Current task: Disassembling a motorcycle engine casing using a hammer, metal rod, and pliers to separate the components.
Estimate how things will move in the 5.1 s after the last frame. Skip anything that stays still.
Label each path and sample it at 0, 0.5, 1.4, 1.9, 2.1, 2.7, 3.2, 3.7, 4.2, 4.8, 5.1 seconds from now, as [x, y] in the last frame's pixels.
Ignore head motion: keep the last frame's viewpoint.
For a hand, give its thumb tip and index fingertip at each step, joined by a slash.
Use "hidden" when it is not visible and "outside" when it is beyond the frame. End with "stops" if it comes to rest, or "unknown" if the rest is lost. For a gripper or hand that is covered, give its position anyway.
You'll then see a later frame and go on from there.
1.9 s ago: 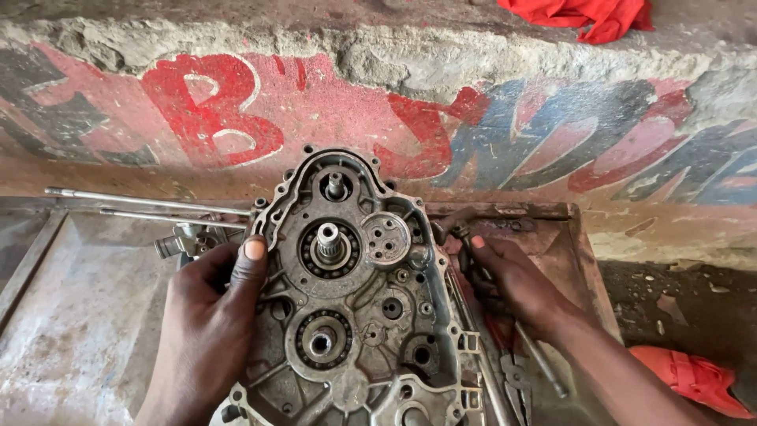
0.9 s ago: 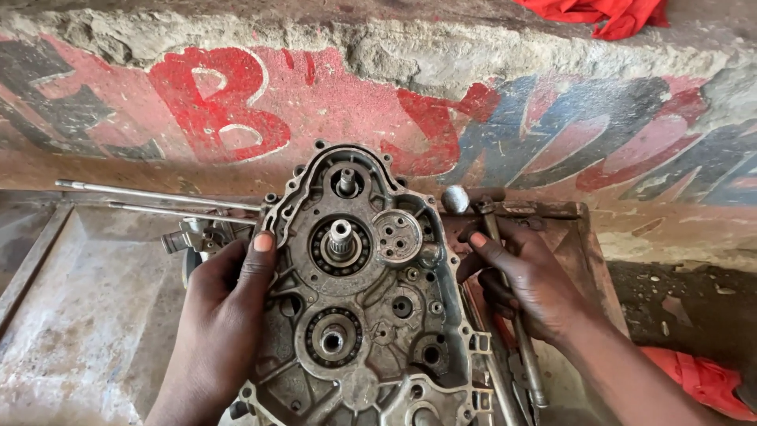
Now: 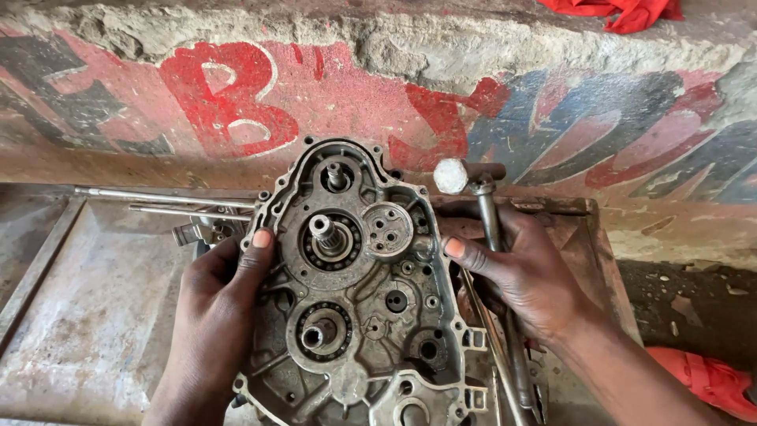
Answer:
grey metal engine casing: [351, 293] [366, 293] [351, 295] [352, 295] [362, 293] [360, 290] [368, 285] [363, 285] [366, 287] [353, 290] [354, 283]
metal-handled hammer: [503, 290] [521, 290] [524, 304] [515, 307] [517, 301] [518, 298] [522, 305] [526, 308] [523, 310] [530, 314] [542, 329]
left hand: [267, 233]/[289, 251] [313, 251]/[311, 234] [299, 258]/[300, 228] [303, 255]/[304, 225] [320, 251]/[315, 216] [321, 252]/[317, 215] [342, 230]/[340, 206] [283, 269]/[279, 241] [335, 318]/[290, 238] [303, 305]/[287, 241] [271, 264]/[280, 241]
right hand: [449, 252]/[484, 261] [461, 250]/[498, 263] [491, 240]/[499, 239] [475, 249]/[477, 251] [485, 235]/[484, 239] [507, 221]/[496, 212] [505, 212]/[509, 262] [512, 219]/[502, 211] [511, 218]/[497, 210] [539, 217]/[514, 259] [522, 229]/[513, 271]

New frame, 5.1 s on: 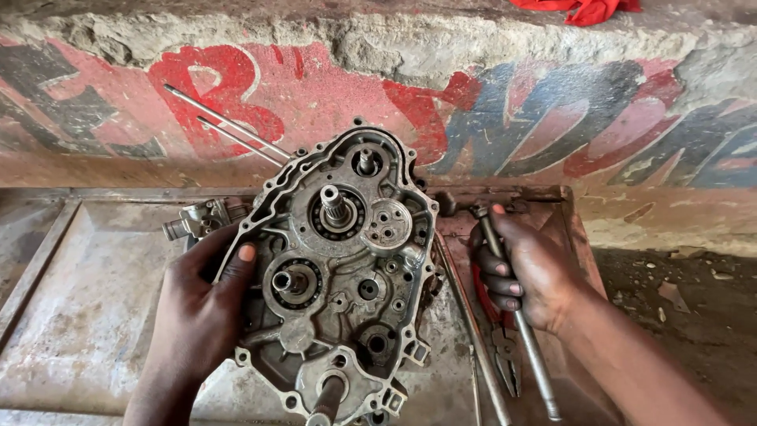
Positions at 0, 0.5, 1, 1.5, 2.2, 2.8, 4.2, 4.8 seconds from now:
metal-handled hammer: [515, 305] [520, 312] [520, 309] [505, 317] [504, 320] [507, 301] [505, 279] [507, 281]
left hand: [251, 247]/[262, 228] [248, 246]/[269, 231] [238, 242]/[263, 242] [238, 240]/[262, 239] [237, 242]/[260, 246] [248, 245]/[267, 228] [274, 283]/[270, 223] [308, 267]/[285, 222]
right hand: [495, 212]/[486, 251] [497, 217]/[497, 258] [489, 223]/[488, 268] [489, 221]/[474, 264] [479, 222]/[474, 270] [485, 200]/[480, 248] [481, 203]/[487, 200] [499, 191]/[490, 235]

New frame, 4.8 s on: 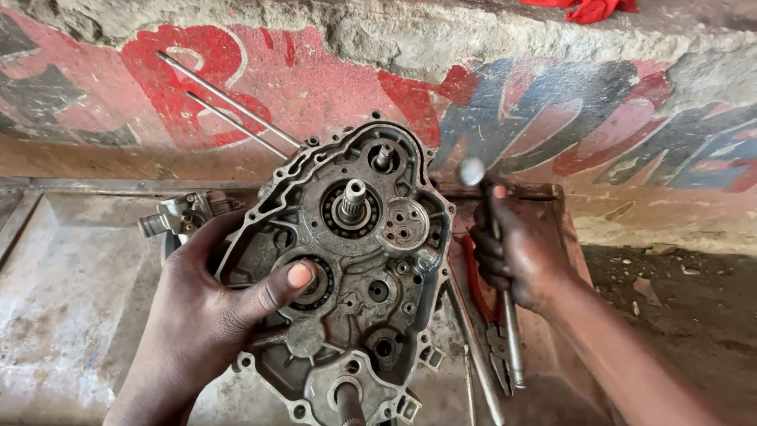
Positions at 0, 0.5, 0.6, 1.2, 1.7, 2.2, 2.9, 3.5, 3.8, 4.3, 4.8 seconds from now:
metal-handled hammer: [504, 280] [509, 279] [502, 281] [512, 228] [486, 227] [486, 222] [484, 229] [474, 236] [481, 231] [487, 227] [485, 227]
left hand: [305, 269]/[277, 220] [299, 266]/[279, 220] [296, 267]/[277, 219] [292, 267]/[275, 216] [291, 267]/[277, 215] [295, 265]/[277, 215] [298, 265]/[279, 220] [309, 262]/[290, 220] [291, 261]/[278, 218] stops
right hand: [497, 190]/[487, 234] [491, 193]/[514, 232] [499, 187]/[498, 233] [566, 172]/[552, 183] [511, 191]/[512, 190] [505, 190]/[493, 195] [504, 183]/[484, 202] [493, 191]/[473, 216] [507, 179]/[497, 223] [511, 185]/[503, 202] [507, 184]/[498, 207]

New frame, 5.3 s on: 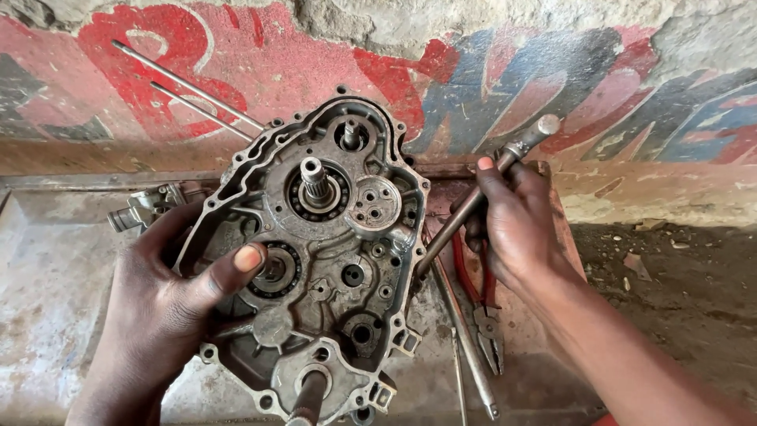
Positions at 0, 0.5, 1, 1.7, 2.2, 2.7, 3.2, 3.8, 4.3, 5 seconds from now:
metal-handled hammer: [468, 206] [468, 209] [467, 210] [460, 212] [464, 228] [461, 255] [472, 257] [470, 257] [473, 250] [509, 229]
left hand: [255, 249]/[244, 197] [260, 252]/[248, 205] [260, 251]/[246, 200] [266, 253]/[247, 209] [264, 255]/[244, 199] [266, 264]/[254, 189] [262, 265]/[236, 194] [277, 258]/[253, 199] [287, 253]/[260, 197] [281, 251]/[260, 192]
right hand: [482, 169]/[481, 186] [478, 168]/[480, 188] [478, 170]/[472, 179] [462, 177]/[463, 159] [484, 165]/[474, 183] [455, 168]/[450, 163] [438, 186]/[434, 212] [424, 191]/[413, 182] [432, 196]/[435, 165] [480, 165]/[480, 155]

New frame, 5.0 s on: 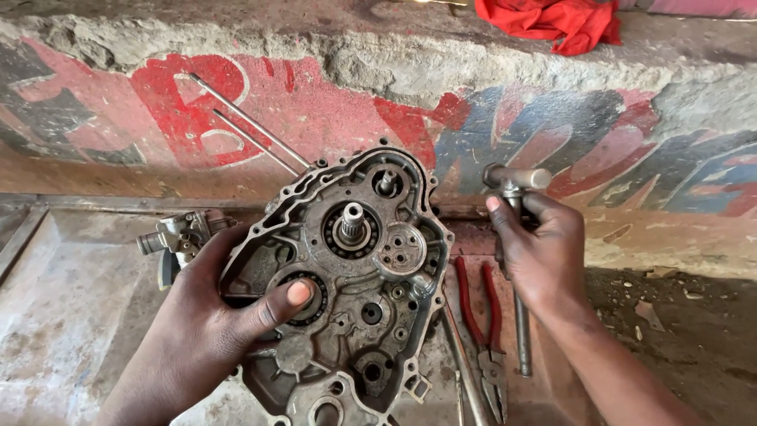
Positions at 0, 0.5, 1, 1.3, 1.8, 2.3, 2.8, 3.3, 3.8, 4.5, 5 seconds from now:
metal-handled hammer: [518, 272] [503, 288] [499, 298] [504, 304] [494, 307] [498, 321] [506, 314] [510, 308] [520, 287] [527, 303] [525, 304]
right hand: [491, 210]/[491, 201] [511, 197]/[490, 224] [512, 198]/[481, 231] [492, 201]/[489, 253] [493, 212]/[472, 240] [467, 225]/[477, 272] [476, 223]/[467, 252] [476, 220]/[477, 227] [507, 205]/[492, 229] [500, 216]/[509, 254] [481, 219]/[485, 229]

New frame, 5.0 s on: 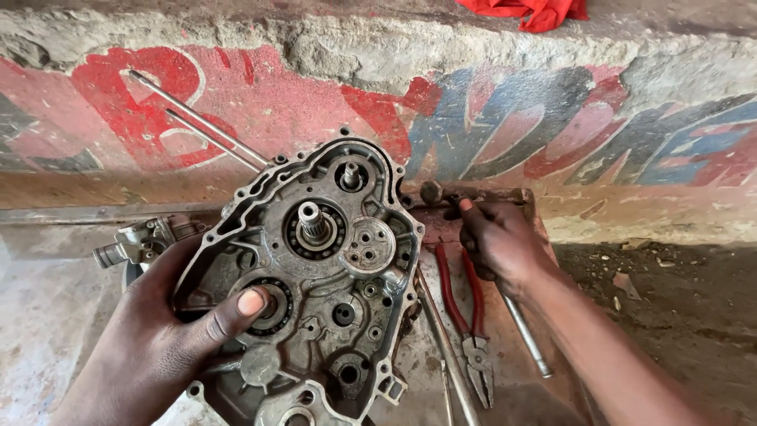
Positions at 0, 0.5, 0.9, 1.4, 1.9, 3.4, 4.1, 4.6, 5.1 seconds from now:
metal-handled hammer: [500, 286] [497, 280] [492, 284] [484, 285] [487, 284] [482, 309] [487, 296] [489, 295] [499, 267]
left hand: [252, 288]/[245, 232] [257, 290]/[248, 238] [253, 292]/[244, 237] [246, 302]/[240, 232] [259, 288]/[245, 221] [155, 246]/[141, 326] [156, 236]/[136, 308] [160, 246]/[193, 242] [160, 243]/[198, 242]
right hand: [452, 204]/[458, 213] [452, 203]/[467, 204] [444, 209]/[444, 236] [444, 205]/[445, 199] [451, 204]/[448, 209] [448, 226]/[459, 249] [454, 218]/[465, 243] [454, 213]/[444, 225] [462, 223]/[474, 196]

